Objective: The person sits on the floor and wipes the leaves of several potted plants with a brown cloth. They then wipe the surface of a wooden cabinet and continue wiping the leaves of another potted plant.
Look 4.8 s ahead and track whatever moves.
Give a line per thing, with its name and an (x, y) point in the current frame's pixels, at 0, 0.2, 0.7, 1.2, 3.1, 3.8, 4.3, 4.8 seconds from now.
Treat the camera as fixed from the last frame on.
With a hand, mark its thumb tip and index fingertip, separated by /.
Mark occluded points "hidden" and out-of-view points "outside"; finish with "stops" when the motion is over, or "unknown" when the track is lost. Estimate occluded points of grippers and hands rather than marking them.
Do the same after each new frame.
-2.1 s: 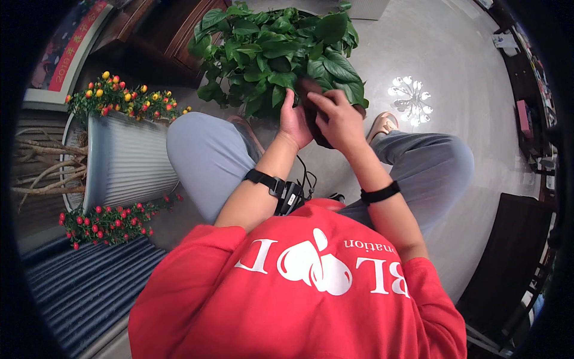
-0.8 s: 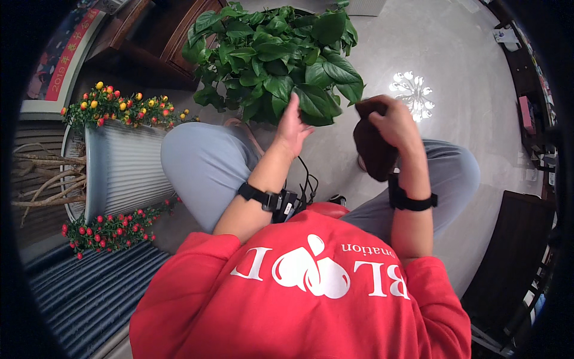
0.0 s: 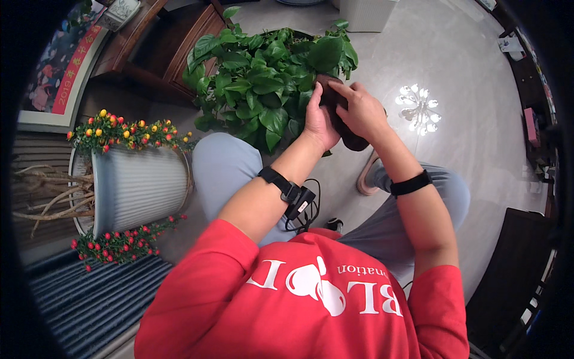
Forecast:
brown cloth: (343, 117) (362, 129) (344, 89) (398, 154) (393, 168) (289, 82) (343, 92) (295, 94)
left hand: (316, 84)/(345, 87) (311, 82)/(343, 86) (310, 83)/(346, 85) (315, 84)/(338, 89) (340, 101)/(359, 120) (236, 86)/(251, 93) (230, 71)/(243, 80) (250, 83)/(265, 88)
right hand: (341, 108)/(334, 86) (362, 120)/(356, 102) (352, 86)/(345, 63) (392, 131)/(389, 119) (389, 146)/(385, 135) (296, 57)/(292, 30) (329, 72)/(321, 58) (287, 79)/(278, 67)

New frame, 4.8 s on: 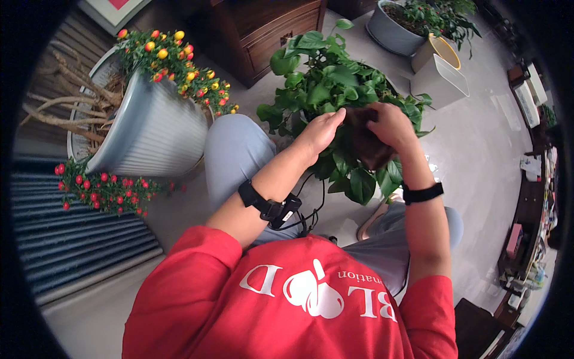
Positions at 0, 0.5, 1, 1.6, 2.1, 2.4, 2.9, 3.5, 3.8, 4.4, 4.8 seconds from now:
brown cloth: (369, 139) (344, 114) (305, 197) (299, 205) (301, 185) (322, 173) (323, 204) (294, 157) (272, 123) (272, 127) (292, 197)
left hand: (344, 110)/(347, 118) (289, 112)/(296, 123) (287, 120)/(316, 135) (288, 119)/(322, 140) (287, 122)/(322, 140) (286, 120)/(322, 137) (288, 123)/(309, 140) (268, 101)/(283, 106) (252, 98)/(280, 101) (249, 96)/(281, 104) (246, 101)/(261, 109)
right hand: (371, 123)/(367, 107) (348, 97)/(347, 74) (308, 192)/(306, 171) (301, 194)/(302, 172) (303, 184)/(307, 164) (333, 167)/(342, 143) (331, 189)/(334, 168) (300, 140)/(301, 116) (273, 124)/(274, 107) (279, 137)/(277, 121) (293, 186)/(291, 170)

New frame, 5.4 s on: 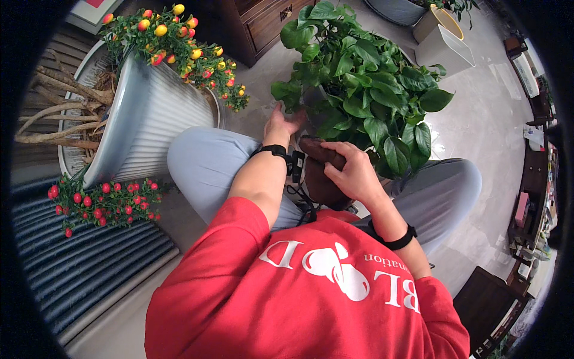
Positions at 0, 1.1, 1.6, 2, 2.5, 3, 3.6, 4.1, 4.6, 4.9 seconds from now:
brown cloth: (322, 175) (272, 115) (328, 168) (426, 147) (443, 107) (462, 117) (436, 121) (429, 112) (442, 92) (441, 99)
left hand: (278, 105)/(293, 105) (260, 107)/(272, 100) (272, 108)/(287, 107) (290, 76)/(267, 70) (423, 103)/(425, 98) (411, 88)/(418, 87) (403, 102)/(400, 99) (423, 89)/(417, 82) (425, 79)/(424, 76) (424, 75)/(430, 75)
right hand: (329, 166)/(326, 145) (281, 130)/(272, 114) (335, 163)/(330, 140) (443, 144)/(443, 115) (452, 109)/(449, 87) (464, 100)/(464, 87) (437, 111)/(435, 102) (432, 107)/(428, 97) (445, 84)/(445, 75) (445, 88)/(444, 79)

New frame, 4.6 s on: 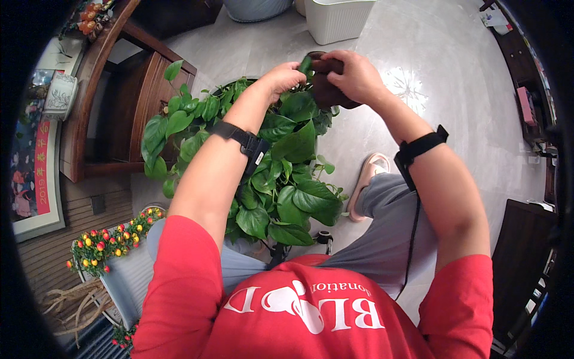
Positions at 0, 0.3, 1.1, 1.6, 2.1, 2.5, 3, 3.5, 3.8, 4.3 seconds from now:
brown cloth: (332, 87) (343, 89) (358, 83) (378, 89) (378, 75) (310, 52) (197, 111) (162, 165) (191, 95) (159, 154)
left hand: (308, 81)/(311, 74) (301, 81)/(312, 70) (318, 50)/(329, 76) (305, 35)/(325, 61) (269, 57)/(279, 52) (111, 144)/(126, 141) (140, 123)/(170, 121) (131, 126)/(158, 115) (132, 125)/(172, 118) (131, 123)/(165, 113)
right hand: (329, 73)/(324, 59) (338, 72)/(333, 60) (351, 56)/(347, 45) (367, 64)/(364, 54) (369, 52)/(362, 41) (309, 20)/(302, 4) (180, 99)/(178, 90) (143, 159)/(135, 146) (165, 76)/(166, 60) (148, 151)/(140, 140)

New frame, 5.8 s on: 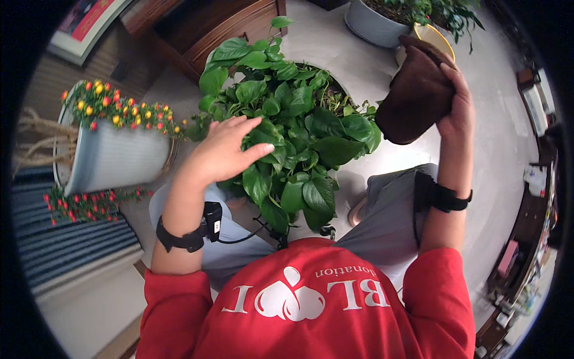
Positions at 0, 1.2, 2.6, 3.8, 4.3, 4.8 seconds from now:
brown cloth: (415, 93) (402, 179) (377, 166) (352, 106) (320, 119) (276, 139)
potted pothos plant: (289, 126) (289, 126) (289, 126) (268, 128) (227, 148) (201, 161)
left hand: (268, 149)/(255, 119) (345, 216)/(340, 207) (319, 174)/(326, 166) (294, 185)/(294, 182) (243, 201)/(247, 198) (205, 219)/(204, 224)
right hand: (445, 65)/(438, 52) (384, 161)/(388, 152) (366, 135)/(367, 138) (326, 78)/(328, 92) (281, 98)/(288, 112) (242, 115)/(253, 130)

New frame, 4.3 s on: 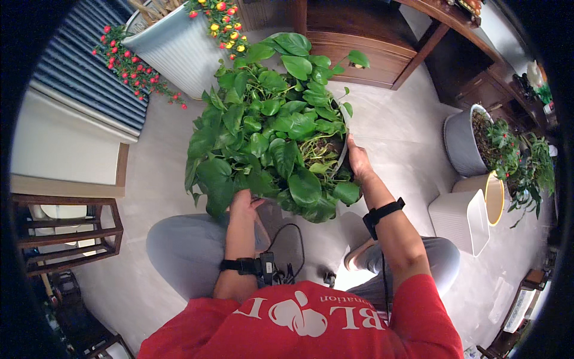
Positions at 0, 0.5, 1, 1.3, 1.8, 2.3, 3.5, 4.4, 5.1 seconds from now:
brown cloth: (360, 177) (315, 161) (356, 135) (405, 162) (382, 234) (412, 195) (473, 96) hidden (413, 1)
potted pothos plant: (274, 133) (244, 123) (235, 112) stops
left hand: (246, 182)/(251, 182) (206, 168)/(202, 170) (231, 167)/(215, 174) (268, 162)/(229, 154) (398, 234)/(394, 220) (412, 241)/(426, 227) (449, 77)/(447, 62) outside outside
right hand: (348, 134)/(342, 149) (308, 119)/(304, 138) (358, 110)/(354, 112) (418, 130)/(411, 128) (411, 210)/(396, 196) (380, 186)/(366, 178) (458, 78)/(462, 70) unknown

